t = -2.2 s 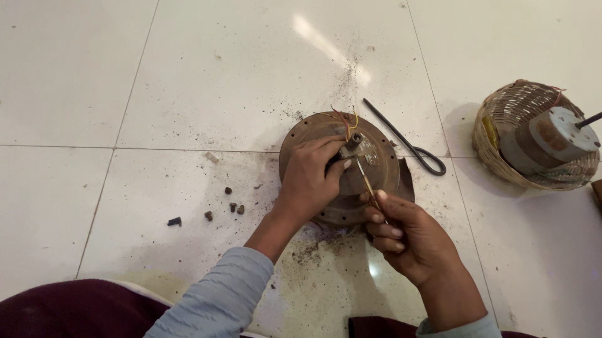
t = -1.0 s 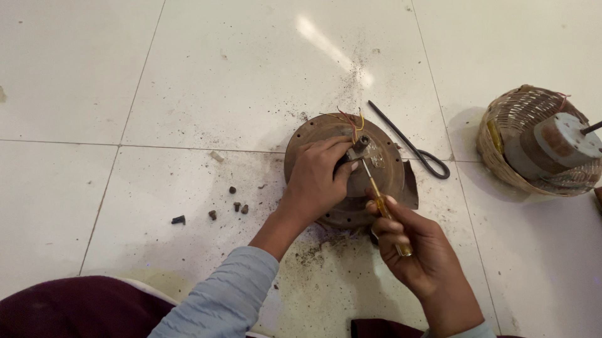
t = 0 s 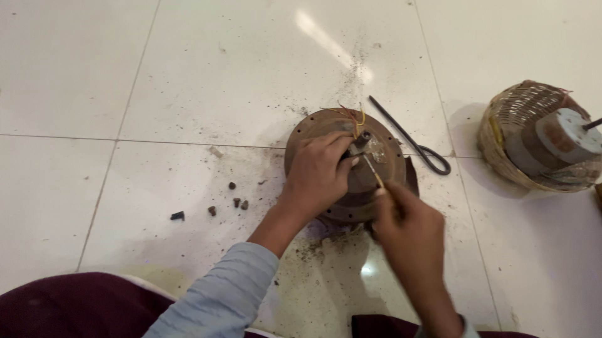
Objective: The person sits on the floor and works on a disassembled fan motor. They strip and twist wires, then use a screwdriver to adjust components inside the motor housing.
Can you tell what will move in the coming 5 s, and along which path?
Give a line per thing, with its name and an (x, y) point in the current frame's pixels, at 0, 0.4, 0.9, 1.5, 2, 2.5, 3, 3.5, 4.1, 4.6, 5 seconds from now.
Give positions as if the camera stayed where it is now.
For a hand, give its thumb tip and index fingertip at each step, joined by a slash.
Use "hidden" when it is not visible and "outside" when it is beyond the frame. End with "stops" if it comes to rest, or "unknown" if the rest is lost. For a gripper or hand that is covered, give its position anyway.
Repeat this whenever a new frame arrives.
right hand: (387, 195)/(388, 184) (391, 192)/(376, 201) (378, 194)/(381, 192) (398, 192)/(376, 191) (376, 187)/(374, 184) (398, 197)/(373, 190) (383, 197)/(374, 186) (380, 192)/(373, 197) (382, 182)/(370, 193) (393, 188)/(379, 190) (379, 191)/(371, 195)

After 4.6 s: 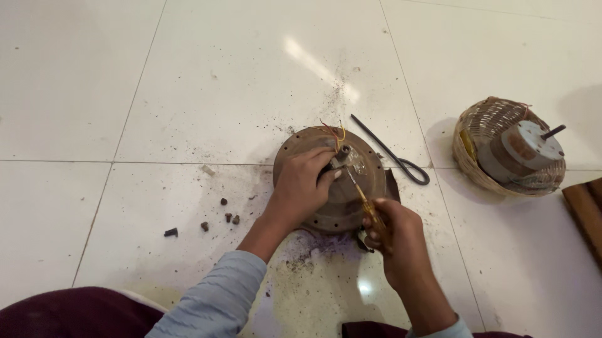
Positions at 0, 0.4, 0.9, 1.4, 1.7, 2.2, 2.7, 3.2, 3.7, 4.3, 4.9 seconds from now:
right hand: (379, 200)/(367, 203) (366, 203)/(360, 208) (378, 207)/(362, 210) (368, 209)/(371, 195) (379, 203)/(369, 208) (374, 202)/(371, 207) (364, 202)/(372, 197) (367, 209)/(359, 206) (372, 204)/(364, 212) stops

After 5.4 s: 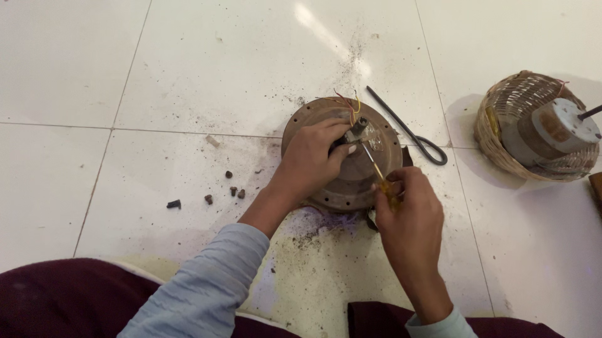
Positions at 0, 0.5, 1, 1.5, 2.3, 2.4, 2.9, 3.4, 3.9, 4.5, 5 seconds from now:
yellow-handled tester screwdriver: (382, 179) (398, 152) (378, 144) (382, 139) (376, 141) (384, 144) (402, 169) (406, 209) (406, 201) hidden hidden
black capacitor with grey plastic clamp: (349, 136) (350, 137) (350, 139) (353, 140) (353, 137) (352, 137) (350, 136) (350, 138) (370, 149) (364, 164) (351, 183)
left hand: (352, 146)/(352, 129) (353, 146)/(351, 132) (351, 152)/(354, 128) (351, 153)/(356, 125) (353, 148)/(349, 128) (353, 147)/(347, 129) (351, 152)/(347, 134) (359, 145)/(350, 128) (382, 165)/(375, 154) (368, 171)/(366, 157) (346, 193)/(343, 180)
right hand: (376, 186)/(391, 180) (386, 156)/(381, 167) (364, 143)/(360, 146) (372, 139)/(365, 154) (367, 142)/(362, 146) (364, 145)/(366, 144) (391, 168)/(387, 178) (395, 208)/(399, 209) (398, 202)/(396, 210) (407, 209)/(416, 201) (370, 182)/(359, 173)

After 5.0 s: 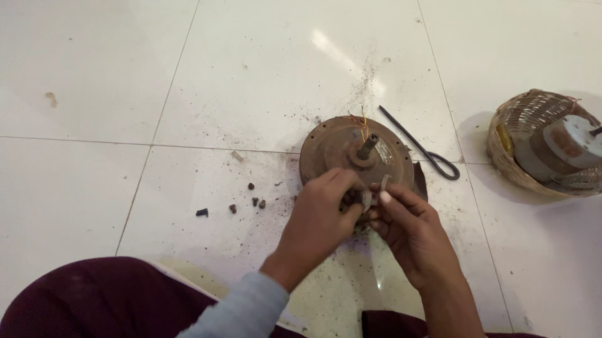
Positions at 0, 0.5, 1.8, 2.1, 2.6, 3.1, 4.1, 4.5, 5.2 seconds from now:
yellow-handled tester screwdriver: hidden hidden (431, 243) (426, 228) (423, 185) (386, 190) (379, 188) (383, 189) (378, 193)
black capacitor with grey plastic clamp: (366, 197) (356, 193) (362, 189) (346, 173) (348, 163) (348, 167) stops
left hand: (361, 206)/(358, 194) (355, 199)/(355, 180) (354, 181)/(351, 193) (341, 172)/(335, 184) (339, 155)/(338, 153) (341, 173)/(336, 156) (337, 168)/(339, 158) (332, 169)/(338, 157) (331, 168)/(337, 154)
right hand: (385, 196)/(373, 187) (369, 207)/(365, 191) (386, 185)/(382, 172) (414, 231)/(431, 217) (422, 192)/(424, 176) (383, 195)/(382, 172) (386, 199)/(377, 186) (385, 196)/(374, 183) (381, 202)/(374, 187)

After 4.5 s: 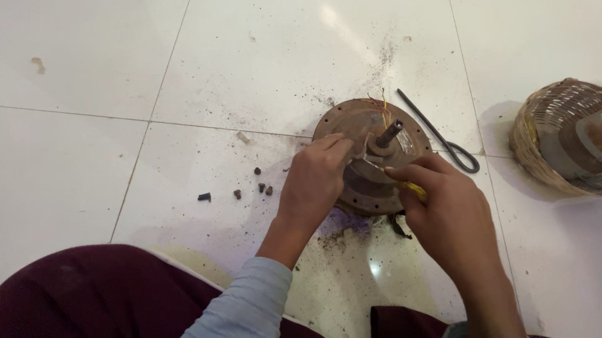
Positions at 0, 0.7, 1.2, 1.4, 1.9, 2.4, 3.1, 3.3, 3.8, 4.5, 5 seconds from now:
yellow-handled tester screwdriver: (398, 180) (392, 184) (390, 181) (389, 184) (379, 185) (373, 186) (374, 188) (378, 189) (393, 189) (384, 179) (381, 186)
black capacitor with grey plastic clamp: (357, 156) (356, 155) (356, 155) (355, 155) (356, 155) (353, 155) (353, 155) (354, 152) (357, 154) (354, 161) (341, 157)
left hand: (341, 155)/(348, 143) (340, 154)/(347, 140) (345, 158)/(349, 144) (348, 159)/(349, 146) (346, 155)/(348, 145) (347, 158)/(345, 147) (347, 159)/(345, 148) (349, 159)/(346, 144) (345, 150)/(355, 133) (360, 169)/(350, 155) (349, 162)/(341, 145)
right hand: (397, 187)/(386, 172) (392, 193)/(385, 177) (387, 191)/(382, 174) (383, 193)/(379, 175) (375, 192)/(373, 173) (370, 193)/(367, 171) (372, 194)/(370, 172) (376, 201)/(375, 180) (390, 199)/(386, 177) (381, 188)/(381, 165) (376, 195)/(380, 173)

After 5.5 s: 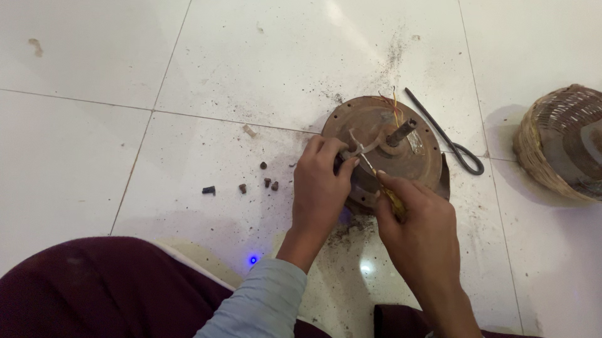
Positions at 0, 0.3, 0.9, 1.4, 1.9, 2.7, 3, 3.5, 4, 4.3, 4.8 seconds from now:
yellow-handled tester screwdriver: (385, 189) (385, 185) (379, 186) (374, 184) (373, 185) (393, 187) (404, 186) (434, 177) (417, 180) (397, 190) (390, 189)
black capacitor with grey plastic clamp: (347, 155) (349, 155) (353, 155) (353, 155) (352, 157) (363, 154) (370, 149) (372, 151) (368, 153) (363, 150) (356, 156)
left hand: (356, 160)/(345, 151) (357, 159)/(348, 150) (355, 160)/(350, 150) (352, 158)/(346, 146) (352, 161)/(348, 149) (354, 154)/(360, 131) (356, 153)/(362, 124) (378, 163)/(375, 133) (376, 155)/(363, 158) (370, 144)/(348, 151) (356, 165)/(349, 152)
right hand: (379, 196)/(381, 174) (379, 196)/(382, 171) (376, 199)/(379, 179) (371, 192)/(372, 175) (372, 194)/(370, 177) (390, 200)/(390, 177) (399, 199)/(401, 175) (432, 189)/(434, 168) (416, 193)/(412, 171) (396, 202)/(393, 179) (384, 198)/(389, 170)

